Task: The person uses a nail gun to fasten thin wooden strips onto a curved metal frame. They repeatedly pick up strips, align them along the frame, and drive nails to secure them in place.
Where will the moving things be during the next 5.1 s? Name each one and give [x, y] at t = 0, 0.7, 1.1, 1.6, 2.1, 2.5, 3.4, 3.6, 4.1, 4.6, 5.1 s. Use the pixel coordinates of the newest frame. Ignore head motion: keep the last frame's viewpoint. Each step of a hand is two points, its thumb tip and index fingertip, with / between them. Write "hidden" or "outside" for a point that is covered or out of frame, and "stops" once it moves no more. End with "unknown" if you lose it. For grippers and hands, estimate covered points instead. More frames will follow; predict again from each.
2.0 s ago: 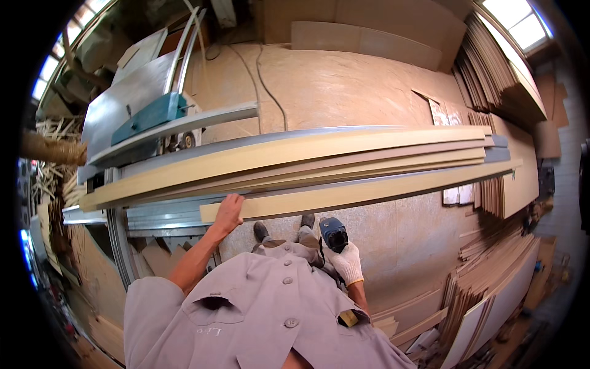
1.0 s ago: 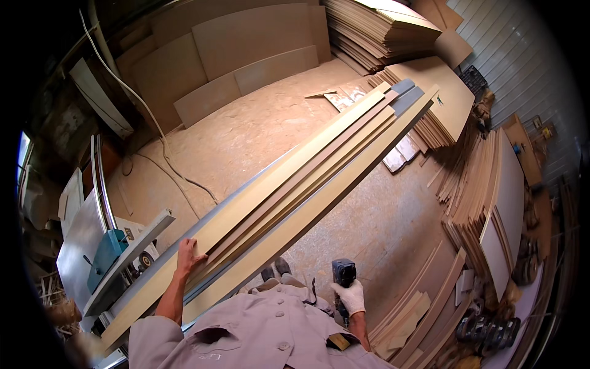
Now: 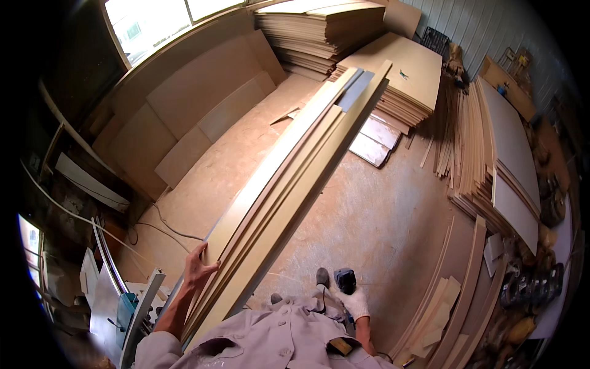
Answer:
blue pneumatic nail gun: [345, 282] [378, 268] [381, 267] [372, 252] [386, 223] [398, 213] [400, 215] [398, 212] [388, 206] [372, 204] [374, 218]
long brown wooden strip: [261, 203] [294, 177] [288, 168] [300, 146] [331, 138] [333, 143] [335, 139] [334, 144] [310, 192] stops
long brown wooden strip: hidden hidden hidden hidden [291, 151] [291, 151] [291, 151] [291, 151] [291, 151] [260, 205] [258, 173]
long pale yellow wooden strip: [234, 214] [283, 146] stops
left hand: [217, 264]/[208, 244] [260, 223]/[266, 229] [270, 219]/[250, 214] [284, 194]/[268, 189] [312, 184]/[296, 180] [309, 187]/[297, 181] [318, 173]/[314, 162] [320, 173]/[314, 161] [284, 199]/[268, 189] [236, 255]/[226, 241] [223, 236]/[217, 225]
right hand: [336, 293]/[343, 291] [371, 279]/[375, 279] [371, 278]/[376, 279] [363, 262]/[368, 262] [379, 233]/[383, 234] [391, 221]/[394, 224] [393, 223]/[397, 228] [392, 222]/[396, 223] [384, 214]/[386, 211] [367, 213]/[369, 211] [367, 227]/[370, 226]

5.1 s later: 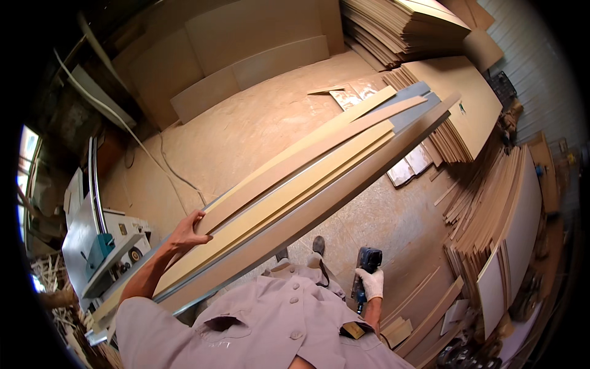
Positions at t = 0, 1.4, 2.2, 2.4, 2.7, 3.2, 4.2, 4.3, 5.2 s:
blue pneumatic nail gun: [368, 264] [387, 268] [385, 272] [386, 270] [388, 266] [389, 257] [410, 255] [411, 254] [467, 212]
long brown wooden strip: [269, 180] [366, 174] hidden hidden hidden hidden hidden hidden hidden
long pale yellow wooden strip: [290, 192] [349, 162] [352, 158] [357, 159] [354, 157] [315, 198] [335, 175] [338, 169] [375, 147]
left hand: [210, 238]/[208, 219] [349, 170]/[333, 181] [354, 180]/[338, 161] [354, 180]/[340, 163] [355, 182]/[343, 158] [260, 260]/[250, 235] [262, 253]/[251, 235] [267, 248]/[256, 230] [411, 139]/[411, 125]
right hand: [358, 271]/[361, 269] [377, 273]/[379, 275] [375, 277]/[378, 279] [376, 275]/[379, 277] [378, 272]/[380, 274] [380, 262]/[382, 263] [400, 257]/[401, 259] [402, 256]/[403, 258] [461, 210]/[461, 212]

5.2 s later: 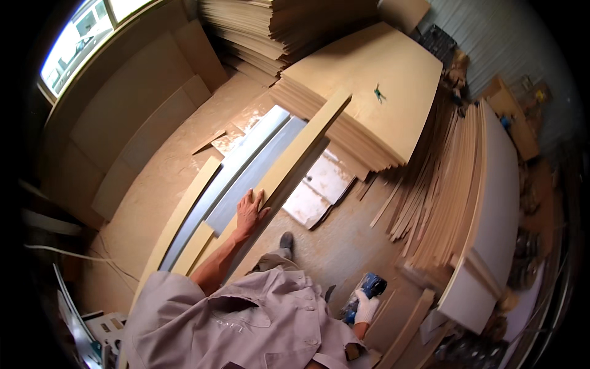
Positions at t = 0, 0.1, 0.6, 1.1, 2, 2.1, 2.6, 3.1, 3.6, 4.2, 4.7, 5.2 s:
blue pneumatic nail gun: [370, 289] [382, 274] [401, 185] [363, 104] [356, 104] [356, 104] [358, 104] [366, 93] [363, 95] [370, 101] [371, 106] [349, 117]
long pale yellow wooden strip: [230, 232] [235, 228] [294, 154] [301, 138] [309, 124] [309, 124] [311, 122] [306, 135] [305, 139] [304, 140] [296, 150] [255, 210]
left hand: [267, 210]/[261, 191] [282, 193]/[276, 174] [330, 133]/[323, 118] [338, 123]/[334, 108] [344, 119]/[337, 105] [344, 119]/[336, 105] [346, 118]/[334, 105] [347, 121]/[334, 107] [348, 121]/[334, 106] [347, 120]/[334, 106] [331, 138]/[318, 122] [282, 202]/[271, 187]
right hand: [359, 290]/[361, 290] [371, 276]/[374, 275] [391, 189]/[393, 190] [365, 110]/[365, 112] [361, 108]/[359, 109] [360, 107]/[360, 108] [363, 107]/[361, 107] [373, 98]/[368, 94] [370, 99]/[364, 95] [376, 105]/[370, 101] [378, 111]/[372, 105] [356, 125]/[353, 120]

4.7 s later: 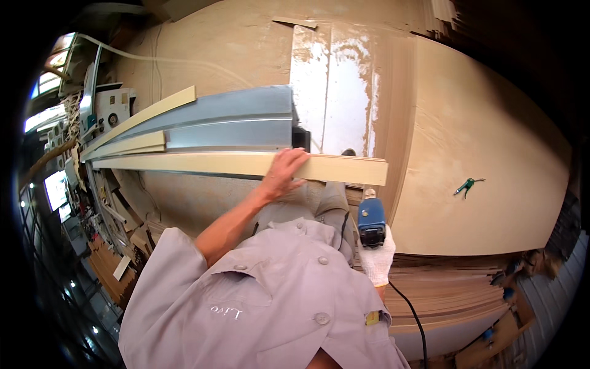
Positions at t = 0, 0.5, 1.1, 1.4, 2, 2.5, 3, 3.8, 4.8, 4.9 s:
blue pneumatic nail gun: [372, 221] [325, 198] [311, 197] [310, 196] [296, 189] [269, 181] [309, 182] [369, 189] [190, 164] [155, 171]
long pale yellow wooden strip: [235, 163] [186, 161] [197, 161] [190, 159] [188, 160] [190, 160] [199, 161] [206, 160] [190, 61] [190, 61]
left hand: [300, 180]/[307, 154] [212, 172]/[211, 156] [239, 176]/[239, 158] [239, 174]/[240, 157] [241, 175]/[241, 156] [246, 174]/[243, 152] [243, 171]/[239, 154] [238, 169]/[236, 154] [231, 196]/[212, 179] [206, 187]/[188, 176]
right hand: [361, 236]/[374, 223] [313, 214]/[322, 206] [293, 211]/[311, 203] [295, 210]/[307, 206] [283, 207]/[290, 197] [262, 198]/[267, 187] [298, 199]/[308, 191] [358, 201]/[364, 199] [187, 170]/[197, 162] [153, 178]/[160, 167]

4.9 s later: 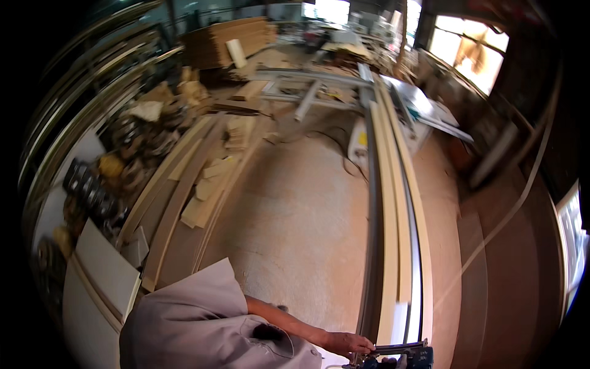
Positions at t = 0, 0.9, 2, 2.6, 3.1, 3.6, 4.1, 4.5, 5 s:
blue pneumatic nail gun: [407, 356] outside [373, 247] [337, 146] [348, 113] [362, 95] [365, 88] [367, 87] [366, 92]
left hand: [351, 359]/[371, 352] [230, 245]/[232, 241] [320, 266]/[333, 251] [305, 158]/[308, 141] [323, 122]/[322, 115] [325, 103]/[324, 102] stops
right hand: [405, 357]/[405, 354] outside [376, 249]/[365, 250] [341, 146]/[338, 146] [352, 112]/[349, 113] [363, 95]/[360, 97] [362, 88]/[363, 90] [363, 89]/[366, 87] [360, 94]/[365, 91]

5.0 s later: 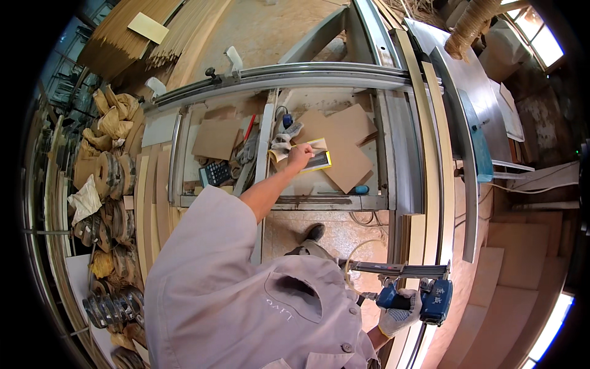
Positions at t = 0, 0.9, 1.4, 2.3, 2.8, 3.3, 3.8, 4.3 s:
blue pneumatic nail gun: [416, 293] [410, 276] [408, 277] [406, 279] [396, 276] [395, 307] outside outside
strip of metal nails: [316, 150] [410, 242] [411, 244] hidden hidden hidden hidden hidden
left hand: [314, 155]/[311, 153] [410, 245]/[402, 239] [410, 242]/[404, 238] [338, 200]/[345, 217] [357, 209]/[358, 222] [385, 253]/[381, 258] [385, 325]/[387, 320] outside
right hand: [399, 296]/[413, 290] [408, 280]/[404, 269] [405, 279]/[399, 272] [411, 283]/[415, 268] [402, 280]/[399, 271] [392, 309]/[385, 312] outside outside

